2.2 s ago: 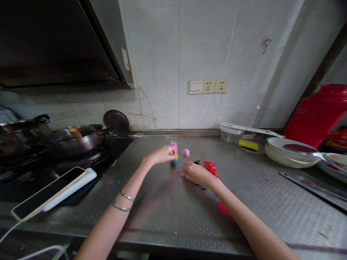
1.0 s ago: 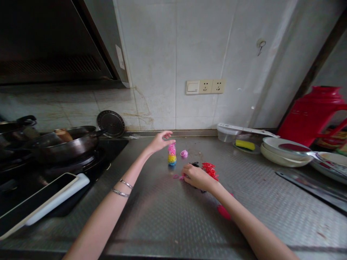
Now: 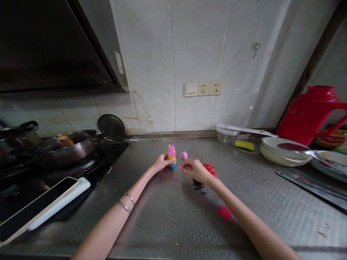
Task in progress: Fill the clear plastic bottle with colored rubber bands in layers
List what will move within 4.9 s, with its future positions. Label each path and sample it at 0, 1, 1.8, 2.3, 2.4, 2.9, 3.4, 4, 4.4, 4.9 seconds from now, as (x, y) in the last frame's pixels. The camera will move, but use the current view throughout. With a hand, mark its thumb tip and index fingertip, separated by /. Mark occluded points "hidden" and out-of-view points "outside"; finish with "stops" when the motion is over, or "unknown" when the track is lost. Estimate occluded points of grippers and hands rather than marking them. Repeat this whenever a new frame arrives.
bunch of pink rubber bands: (181, 168) (173, 143) (171, 148) hidden hidden hidden hidden hidden hidden hidden
pink rubber band: hidden hidden hidden (188, 165) (188, 165) (188, 165) (188, 165) (187, 163) (183, 159) (171, 145)
right hand: (184, 169)/(182, 170) (176, 143)/(169, 144) (169, 142)/(171, 147) (176, 137)/(173, 142) (175, 137)/(172, 141) (174, 141)/(169, 140) (171, 142)/(170, 140) (189, 166)/(187, 166) (185, 158)/(184, 161) (173, 144)/(172, 144)

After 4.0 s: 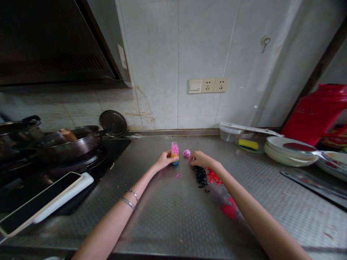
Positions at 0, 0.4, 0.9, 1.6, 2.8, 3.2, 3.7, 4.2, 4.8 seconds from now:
clear plastic bottle: (175, 154) (175, 154) (175, 154) (174, 154) (176, 154) (181, 156) (185, 158) stops
pink rubber band: (190, 161) (186, 157) (175, 143) hidden hidden hidden hidden hidden hidden
bunch of black rubber bands: hidden hidden hidden hidden hidden hidden (200, 177) (200, 175) (201, 170)
left hand: (178, 159)/(177, 156) (178, 159)/(178, 156) (178, 159)/(178, 157) (178, 159)/(177, 156) (180, 159)/(179, 156) (185, 160)/(184, 156) (190, 164)/(189, 159) stops
right hand: (192, 164)/(190, 164) (188, 156)/(187, 159) (177, 141)/(175, 141) (182, 173)/(177, 175) (204, 176)/(201, 171) (203, 184)/(201, 174) (203, 180)/(201, 178) (204, 175)/(202, 174) (204, 174)/(200, 172)

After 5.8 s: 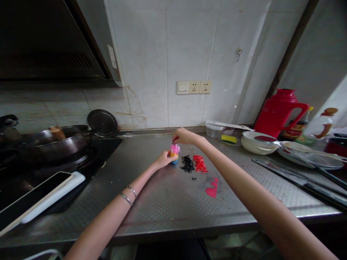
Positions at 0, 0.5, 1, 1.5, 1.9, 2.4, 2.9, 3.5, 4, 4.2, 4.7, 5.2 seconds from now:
bunch of black rubber bands: hidden hidden hidden hidden hidden hidden hidden (188, 164) (187, 157) (185, 148) (175, 141) (173, 144)

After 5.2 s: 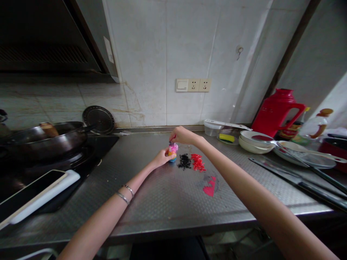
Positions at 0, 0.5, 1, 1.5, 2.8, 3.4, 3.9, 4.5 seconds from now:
right hand: (174, 141)/(170, 142) (174, 135)/(171, 138) (171, 134)/(172, 140) (173, 133)/(170, 136) (179, 157)/(178, 158) (175, 139)/(172, 140) unknown

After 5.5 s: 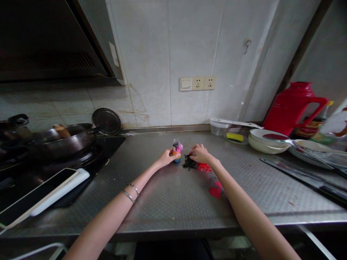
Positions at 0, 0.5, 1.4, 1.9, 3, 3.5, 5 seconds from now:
bunch of black rubber bands: (188, 157) (187, 154) (187, 140) (177, 138) hidden hidden hidden
bunch of black rubber bands: hidden hidden hidden hidden (189, 158) (188, 158) (184, 139)
right hand: (190, 157)/(190, 155) (190, 153)/(189, 154) (188, 143)/(187, 142) (182, 139)/(178, 140) (193, 160)/(189, 156) (189, 159)/(188, 158) (188, 140)/(187, 141)

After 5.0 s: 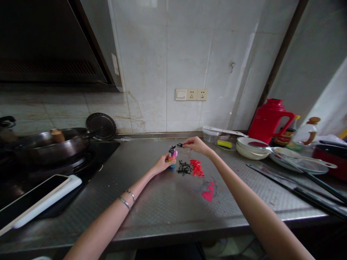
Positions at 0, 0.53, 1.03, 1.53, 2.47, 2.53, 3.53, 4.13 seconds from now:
bunch of black rubber bands: (180, 145) (173, 146) (171, 147) (171, 150) (172, 150) (172, 151) hidden hidden
right hand: (183, 147)/(182, 147) (176, 145)/(174, 146) (173, 147)/(173, 148) (168, 143)/(170, 148) (173, 138)/(173, 145) (175, 140)/(175, 144) (187, 171)/(184, 168) (186, 166)/(185, 167)

